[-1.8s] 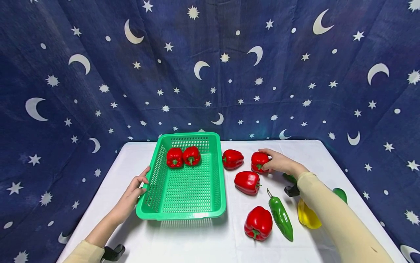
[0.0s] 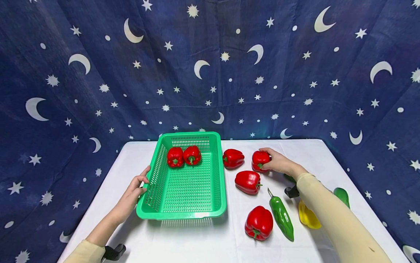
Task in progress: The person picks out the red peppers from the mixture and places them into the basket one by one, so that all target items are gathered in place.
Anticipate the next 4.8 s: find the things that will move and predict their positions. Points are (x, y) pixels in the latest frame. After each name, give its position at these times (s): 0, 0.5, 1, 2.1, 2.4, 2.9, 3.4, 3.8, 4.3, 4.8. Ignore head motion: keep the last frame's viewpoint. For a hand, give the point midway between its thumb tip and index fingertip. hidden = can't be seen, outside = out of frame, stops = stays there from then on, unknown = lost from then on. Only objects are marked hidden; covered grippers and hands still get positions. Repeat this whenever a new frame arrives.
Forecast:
red bell pepper: (261, 161) (262, 151) (246, 139) (180, 143) (174, 151) (172, 160) (172, 167) (172, 173) (171, 176) (172, 178)
right hand: (262, 159) (264, 149) (248, 137) (181, 143) (175, 149) (173, 160) (173, 165) (173, 172) (173, 175) (174, 176)

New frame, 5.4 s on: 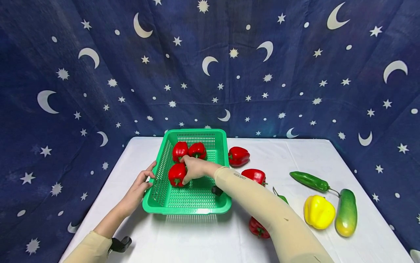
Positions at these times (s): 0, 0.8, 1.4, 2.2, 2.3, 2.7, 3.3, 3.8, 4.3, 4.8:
right hand: (182, 172) (182, 173) (186, 163) (220, 138) (224, 138) (236, 139) (243, 149) (241, 153) (239, 151) (236, 152)

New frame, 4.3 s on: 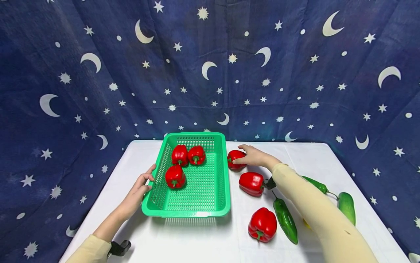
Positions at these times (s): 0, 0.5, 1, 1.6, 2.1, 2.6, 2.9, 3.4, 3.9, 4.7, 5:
red bell pepper: (237, 160) (236, 160) (238, 161) (246, 162) stops
right hand: (238, 154) (235, 155) (237, 156) (245, 158) (245, 158) (246, 159) (246, 159) (248, 158) stops

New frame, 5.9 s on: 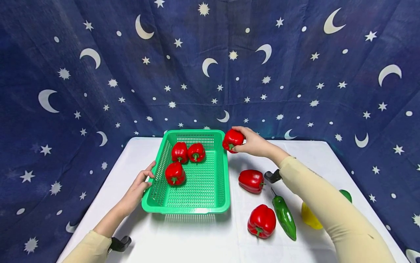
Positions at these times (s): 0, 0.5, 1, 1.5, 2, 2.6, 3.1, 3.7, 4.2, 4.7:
red bell pepper: (233, 140) (213, 144) (196, 149) (190, 158) (187, 160) (191, 170) (193, 172) stops
right hand: (234, 139) (213, 142) (196, 147) (191, 157) (189, 159) (192, 169) (194, 171) (196, 170) (195, 163) (215, 144)

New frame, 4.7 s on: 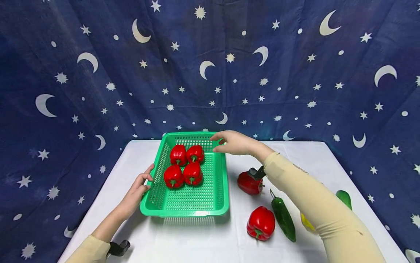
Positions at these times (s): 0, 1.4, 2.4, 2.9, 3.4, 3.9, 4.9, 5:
right hand: (213, 146) (254, 179) (250, 181) (253, 181) (250, 183) stops

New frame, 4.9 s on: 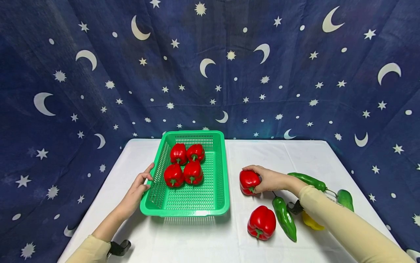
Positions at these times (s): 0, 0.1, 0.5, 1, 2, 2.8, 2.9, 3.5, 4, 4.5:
red bell pepper: (249, 182) (249, 182) (250, 182) (250, 182) (252, 152) (198, 160) (191, 166) (177, 189) (178, 195) (177, 196)
right hand: (251, 182) (251, 182) (251, 182) (251, 182) (253, 150) (198, 160) (193, 164) (180, 189) (183, 200) (183, 197)

